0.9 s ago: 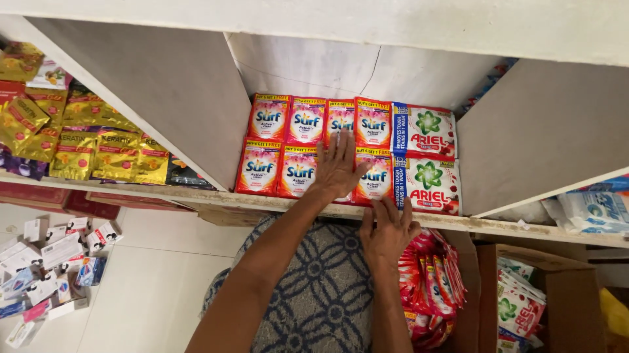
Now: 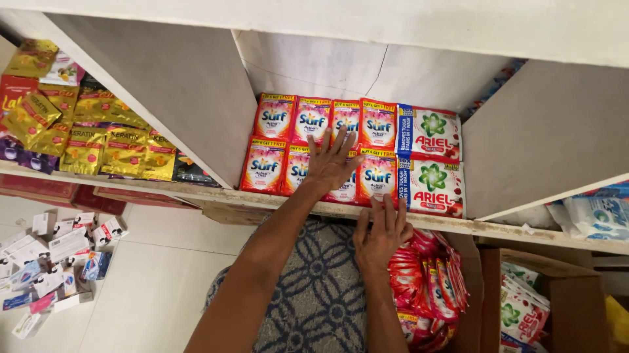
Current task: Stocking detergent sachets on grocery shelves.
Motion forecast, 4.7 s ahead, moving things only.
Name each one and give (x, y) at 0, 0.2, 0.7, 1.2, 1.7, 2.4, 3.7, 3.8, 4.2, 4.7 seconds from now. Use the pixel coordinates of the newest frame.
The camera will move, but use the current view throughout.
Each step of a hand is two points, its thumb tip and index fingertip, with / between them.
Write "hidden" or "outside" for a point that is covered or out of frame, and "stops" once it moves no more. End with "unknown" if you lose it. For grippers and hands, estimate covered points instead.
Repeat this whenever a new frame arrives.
bunch of red Surf detergent sachets: (428, 287) (428, 287) (428, 287) (428, 287) (428, 287) (428, 287) (427, 279) (427, 282) (427, 280) (433, 276)
left hand: (364, 156)/(352, 131) (363, 156)/(349, 131) (370, 156)/(357, 130) (376, 164)/(365, 136) (380, 188)/(371, 149) (443, 269)/(457, 236) (436, 285)/(428, 266) (436, 284)/(427, 268) (434, 285)/(425, 269) (452, 280)/(459, 291)
right hand: (365, 211)/(374, 198) (365, 211)/(373, 199) (359, 211)/(369, 198) (359, 212)/(368, 199) (379, 226)/(387, 214) (391, 270)/(409, 257) (397, 314)/(394, 314) (394, 317)/(394, 317) (407, 313)/(405, 309) (464, 320)/(473, 289)

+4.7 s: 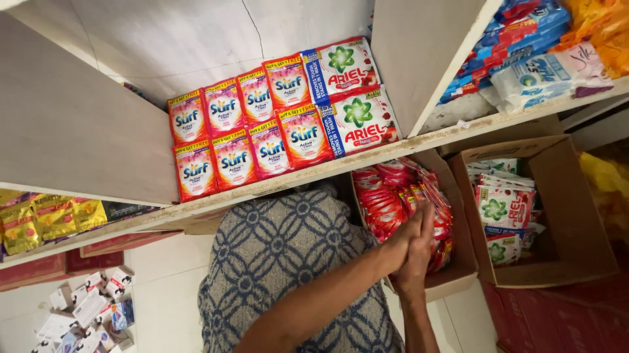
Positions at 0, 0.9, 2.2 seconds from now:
left hand: (421, 205)/(436, 211) (411, 206)/(423, 218) (398, 216)/(407, 222)
right hand: (422, 240)/(430, 206) (422, 251)/(423, 240) (468, 245)/(468, 233)

